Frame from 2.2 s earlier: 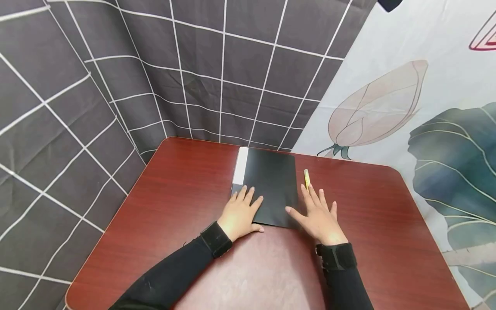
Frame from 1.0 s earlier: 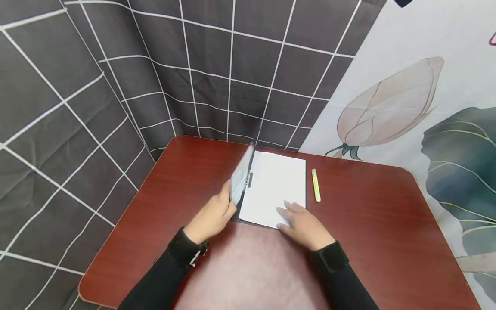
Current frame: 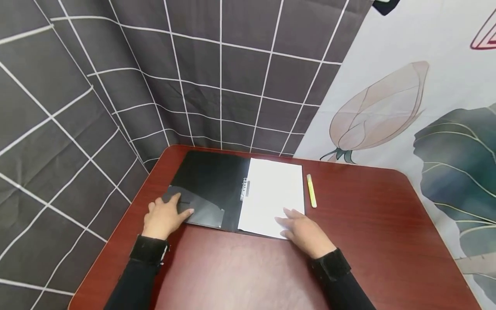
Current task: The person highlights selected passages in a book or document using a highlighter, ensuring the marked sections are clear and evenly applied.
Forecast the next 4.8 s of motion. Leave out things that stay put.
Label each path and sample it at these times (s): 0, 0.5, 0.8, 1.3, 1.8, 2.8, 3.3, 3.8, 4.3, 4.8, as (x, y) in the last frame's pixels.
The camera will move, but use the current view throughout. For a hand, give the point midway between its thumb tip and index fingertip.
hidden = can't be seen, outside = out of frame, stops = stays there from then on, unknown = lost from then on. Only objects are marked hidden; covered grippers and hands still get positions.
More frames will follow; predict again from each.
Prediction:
yellow highlighter: (312, 190) (312, 190) (312, 190) (310, 190) (319, 191) (277, 195) (279, 197) (249, 179) (255, 186) (259, 197)
translucent highlighter cap: (309, 177) (309, 177) (309, 177) (308, 178) (316, 176) (293, 192) (293, 197) hidden hidden hidden
left hand: (186, 203) (221, 205) (231, 207) (231, 207) (239, 197) (278, 200) (279, 202) (256, 186) (262, 193) (268, 198)
right hand: (283, 227) (284, 227) (287, 222) (316, 190) (323, 189) (289, 194) (291, 198) unknown

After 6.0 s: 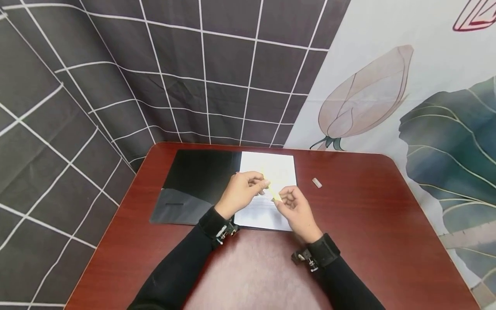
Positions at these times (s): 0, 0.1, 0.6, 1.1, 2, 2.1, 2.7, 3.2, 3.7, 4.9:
yellow highlighter: (272, 189) (277, 190) (291, 188) (315, 183) (287, 172) (281, 172) (265, 176) stops
left hand: (272, 183) (273, 182) (277, 189) (250, 203) (256, 207) stops
right hand: (281, 199) (282, 197) (288, 182) (311, 176) (282, 173) (277, 174) (263, 178) stops

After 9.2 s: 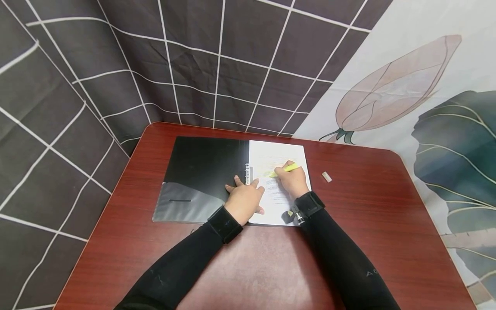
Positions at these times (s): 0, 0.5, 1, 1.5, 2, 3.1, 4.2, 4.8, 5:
yellow highlighter: (285, 170) (287, 170) (289, 171) (291, 171) (292, 171) (298, 171) (302, 171) stops
right hand: (284, 174) (285, 174) (288, 174) (289, 175) (290, 175) (296, 176) (300, 175) stops

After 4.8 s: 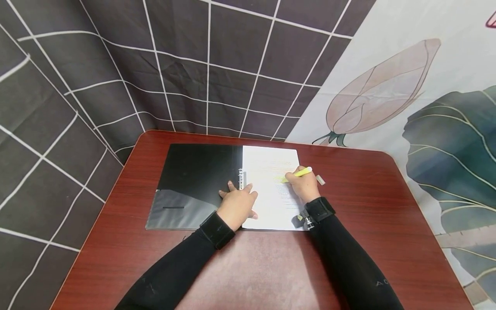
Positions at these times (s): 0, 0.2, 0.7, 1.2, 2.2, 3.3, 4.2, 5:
yellow highlighter: (298, 175) (298, 174) (300, 175) (301, 174) (304, 175) (307, 175) (309, 174) (286, 171)
right hand: (295, 178) (296, 179) (298, 178) (299, 179) (302, 180) (305, 179) (307, 179) (279, 170)

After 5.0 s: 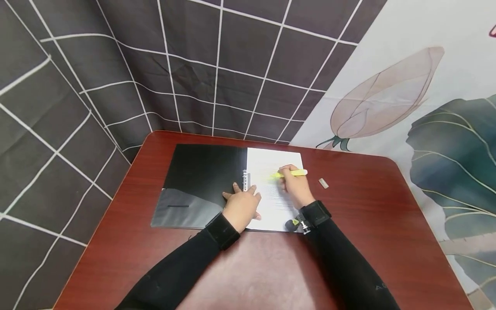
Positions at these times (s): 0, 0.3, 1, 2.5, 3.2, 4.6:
yellow highlighter: (291, 173) (272, 176) (269, 177) (271, 177) stops
right hand: (283, 172) (269, 177) (266, 180) (269, 182) stops

